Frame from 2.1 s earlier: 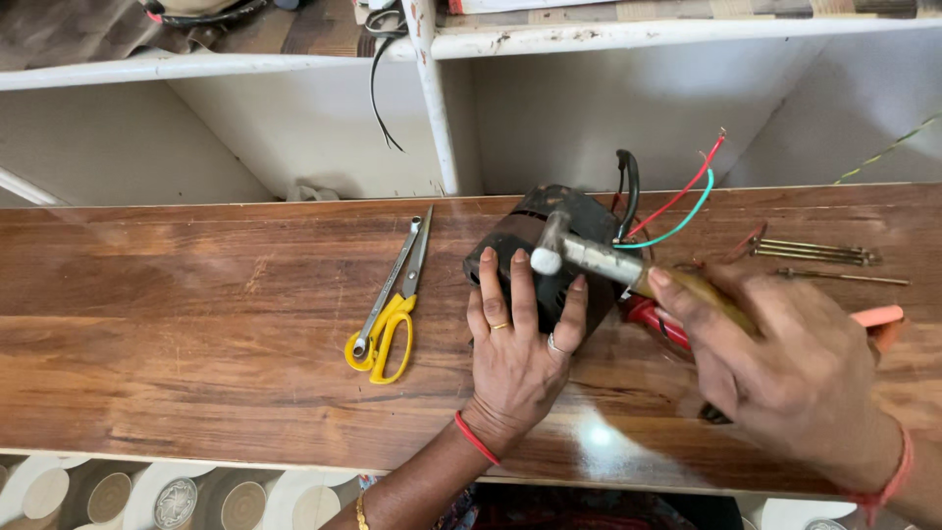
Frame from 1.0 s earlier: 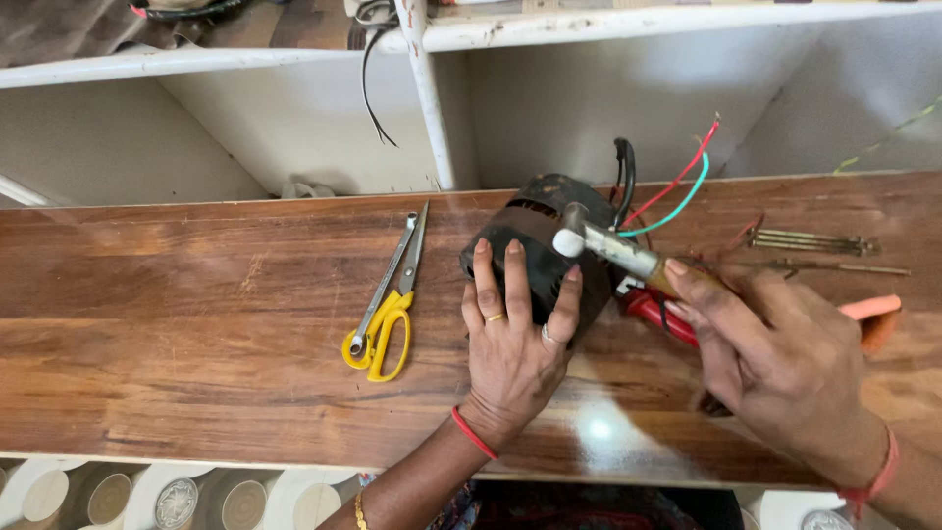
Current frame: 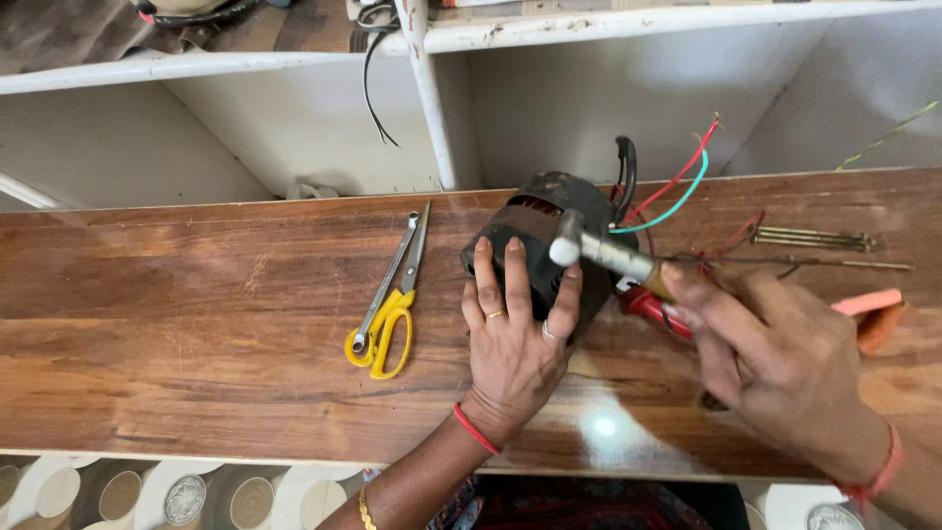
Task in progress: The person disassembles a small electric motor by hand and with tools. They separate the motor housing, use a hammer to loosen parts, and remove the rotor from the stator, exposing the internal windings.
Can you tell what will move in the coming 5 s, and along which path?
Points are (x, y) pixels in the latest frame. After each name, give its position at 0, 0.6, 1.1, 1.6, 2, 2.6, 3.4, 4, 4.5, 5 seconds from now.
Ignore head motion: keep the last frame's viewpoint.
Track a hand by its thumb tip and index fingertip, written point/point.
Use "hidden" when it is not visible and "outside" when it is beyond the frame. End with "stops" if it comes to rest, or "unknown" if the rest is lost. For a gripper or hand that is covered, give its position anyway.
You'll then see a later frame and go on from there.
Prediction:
wooden-handled hammer: (671, 280) (691, 308) (706, 312) (701, 292) (708, 284) (666, 305) (679, 332) (686, 323) (857, 242) (805, 237)
black motor body with windings: (524, 258) (522, 256) (523, 254) (525, 253) (522, 251) (498, 246) (497, 246) (496, 252) (516, 274) (513, 274)
round black motor end cover: (571, 211) (570, 203) (573, 201) (570, 198) (566, 198) (553, 214) (554, 216) (559, 215) (573, 242) (575, 243)
left hand: (556, 306)/(577, 261) (562, 327)/(537, 235) (564, 324)/(542, 237) (565, 317)/(543, 234) (562, 315)/(530, 224) (523, 315)/(469, 196) (517, 302)/(460, 188) (518, 309)/(463, 191) (531, 335)/(481, 212) (529, 345)/(491, 221)
right hand: (702, 304)/(679, 261) (730, 336)/(691, 302) (737, 329)/(706, 287) (732, 326)/(699, 283) (731, 312)/(710, 275) (703, 325)/(663, 305) (707, 350)/(684, 317) (720, 345)/(680, 307) (861, 269)/(853, 240) (815, 254)/(812, 235)

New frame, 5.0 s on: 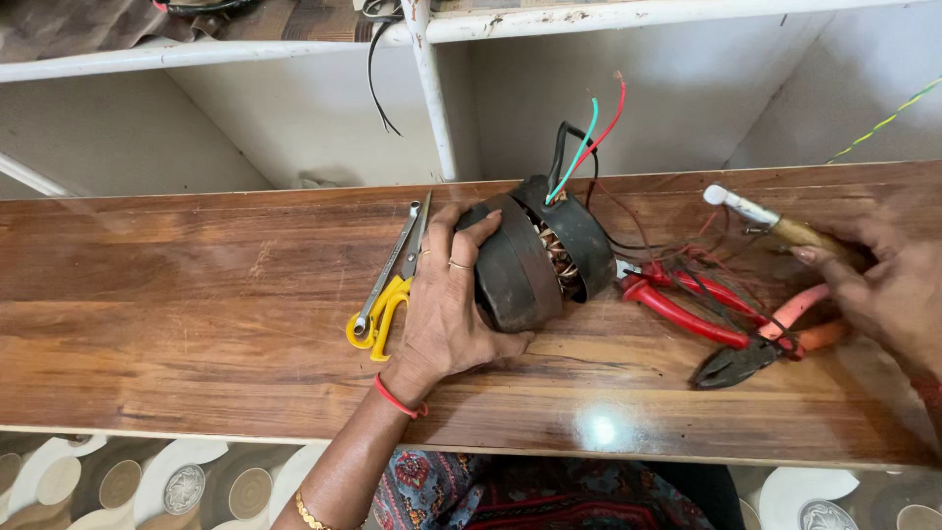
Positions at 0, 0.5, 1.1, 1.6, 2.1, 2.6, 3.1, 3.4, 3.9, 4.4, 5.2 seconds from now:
wooden-handled hammer: (798, 234) (936, 225) (920, 230) (899, 237) stops
black motor body with windings: (512, 265) (515, 263) (512, 273) (508, 273) (509, 272) (513, 285) stops
round black motor end cover: (573, 236) (574, 231) (577, 250) stops
left hand: (526, 335)/(491, 212) (527, 333)/(489, 207) (519, 345)/(501, 225) (517, 344)/(501, 227) (525, 344)/(502, 224) (593, 216)/(561, 178) (575, 196)/(561, 190) (568, 196)/(550, 190) (568, 200)/(545, 187) (563, 178)/(554, 173) (563, 193)/(551, 184)
right hand: (809, 253)/(806, 234) (914, 251)/(908, 252) (731, 254)/(697, 180) (599, 320)/(533, 184) (585, 310)/(545, 181) (589, 303)/(549, 201) (585, 282)/(551, 196) (571, 284)/(550, 187) (572, 281)/(550, 185) (574, 288)/(550, 194) (566, 323)/(570, 171)

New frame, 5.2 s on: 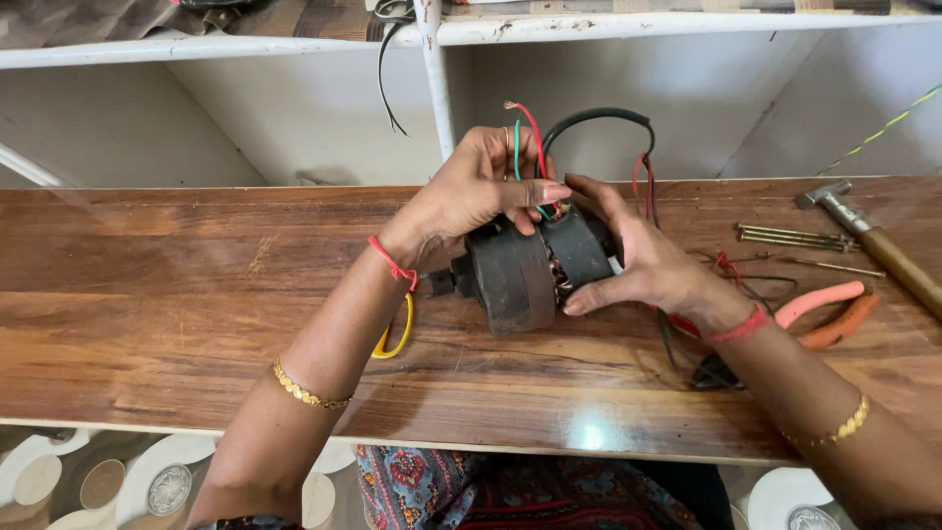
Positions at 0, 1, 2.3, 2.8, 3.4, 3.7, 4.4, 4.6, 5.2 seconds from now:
round black motor end cover: (580, 247) (585, 235) (592, 233) (595, 226) (592, 219) (589, 219) (586, 217) stops
left hand: (564, 191)/(552, 182) (557, 208)/(539, 183) (562, 191)/(544, 185) (560, 200)/(545, 175) (553, 172)/(535, 162) (572, 153)/(557, 126) (568, 150)/(555, 132) (606, 116)/(598, 95) (566, 94)/(549, 107)
right hand: (563, 316)/(569, 172) (594, 293)/(566, 174) (598, 293)/(579, 180) (586, 296)/(581, 174) (587, 281)/(574, 168) (566, 286)/(579, 163) (573, 270)/(570, 152) (567, 275)/(570, 156) (566, 275)/(574, 149)

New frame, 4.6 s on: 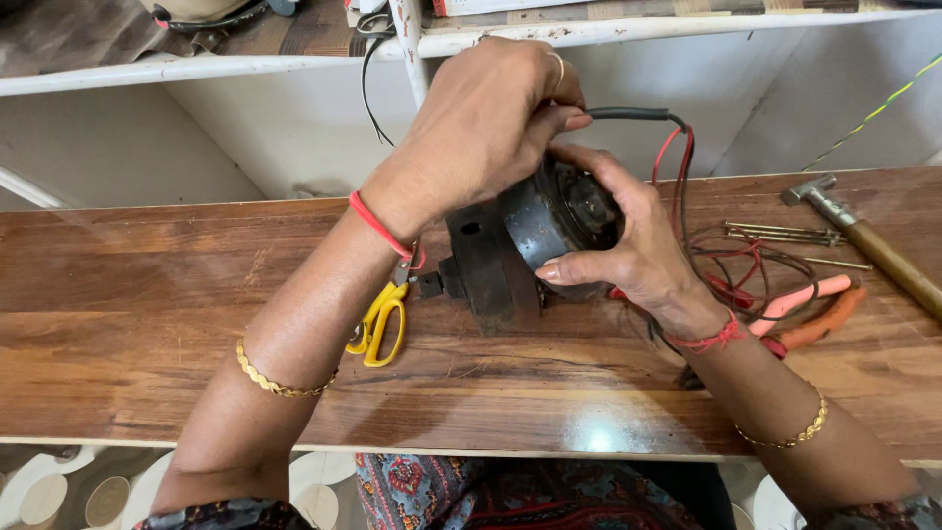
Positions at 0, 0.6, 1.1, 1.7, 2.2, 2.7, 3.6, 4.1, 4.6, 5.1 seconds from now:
round black motor end cover: (565, 219) (563, 216) (568, 222) (553, 226) (562, 262) (553, 256) (530, 288) (538, 278) (547, 251) (609, 190)
left hand: (581, 121)/(572, 101) (542, 101)/(527, 114) (571, 120)/(545, 89) (556, 237)/(537, 197) (543, 226)/(550, 200) (528, 210)/(543, 190) (514, 236)/(543, 215) (522, 222)/(533, 203) (505, 136)/(527, 187) (513, 195)/(542, 193)
right hand: (549, 279)/(551, 160) (548, 278)/(554, 154) (557, 272)/(569, 162) (542, 294)/(576, 177) (600, 168)/(555, 132) (608, 150)/(571, 141) (641, 209)/(611, 196) (580, 248)/(560, 159) (526, 344)/(557, 185) (677, 213)/(591, 131)

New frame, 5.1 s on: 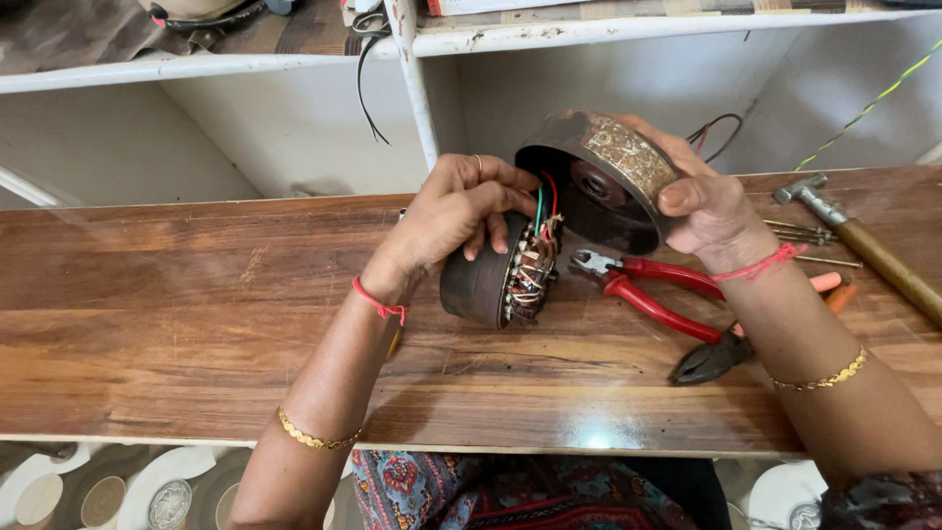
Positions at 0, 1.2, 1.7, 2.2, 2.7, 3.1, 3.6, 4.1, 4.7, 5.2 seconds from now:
round black motor end cover: (601, 183) (613, 185) (612, 178) (617, 166) (619, 146) (620, 124) (616, 131) (617, 128) (565, 115) (572, 125)
left hand: (506, 189)/(534, 187) (553, 207)/(551, 183) (564, 201)/(564, 182) (578, 155)/(536, 108) (575, 117)/(546, 102) (572, 106)/(542, 104) (577, 119)/(546, 96) (564, 108)/(549, 76) (531, 96)/(491, 105) (533, 107)/(496, 105)
right hand: (667, 204)/(583, 124) (665, 218)/(597, 122) (677, 206)/(612, 139) (706, 166)/(635, 139) (709, 88)/(651, 95) (557, 170)/(577, 173) (544, 172)/(543, 189) (546, 169)/(552, 196) (555, 165)/(561, 195) (551, 148)/(560, 184)

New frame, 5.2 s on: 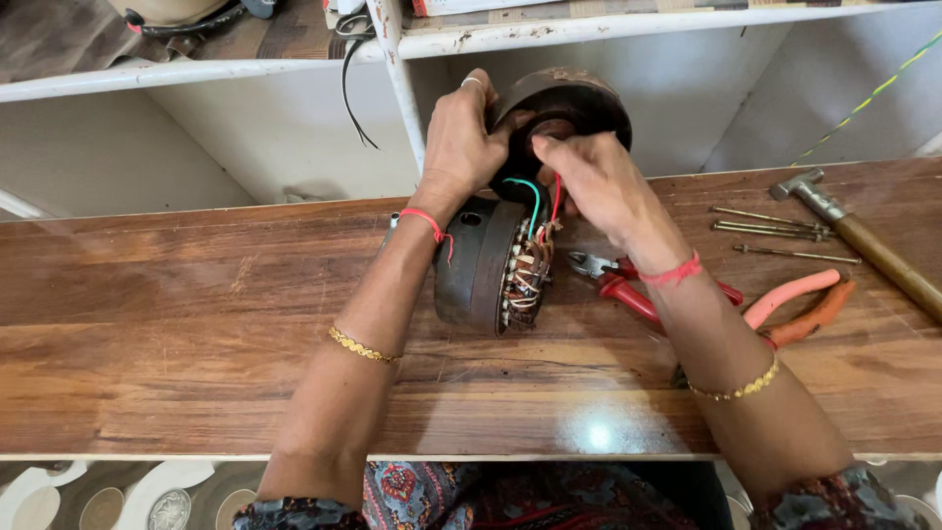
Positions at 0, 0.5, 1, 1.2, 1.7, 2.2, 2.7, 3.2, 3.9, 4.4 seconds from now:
round black motor end cover: (561, 132) (559, 122) (548, 119) (531, 119) (500, 118) (494, 127) (491, 140) (491, 141) (526, 162) (561, 189)
left hand: (521, 115)/(483, 113) (520, 106)/(480, 107) (508, 103)/(469, 113) (490, 108)/(457, 130) (463, 117)/(434, 137) (468, 138)/(443, 149) (469, 152)/(463, 157) (470, 145)/(466, 155) (484, 170)/(494, 174) (519, 190)/(533, 170)
right hand: (539, 157)/(550, 193) (510, 162)/(517, 191) (514, 165)/(527, 196) (519, 133)/(528, 183) (565, 261)/(560, 190) (555, 265)/(514, 211) (542, 269)/(523, 204) (549, 253)/(544, 235) (547, 280)/(551, 285) (537, 280)/(554, 289)

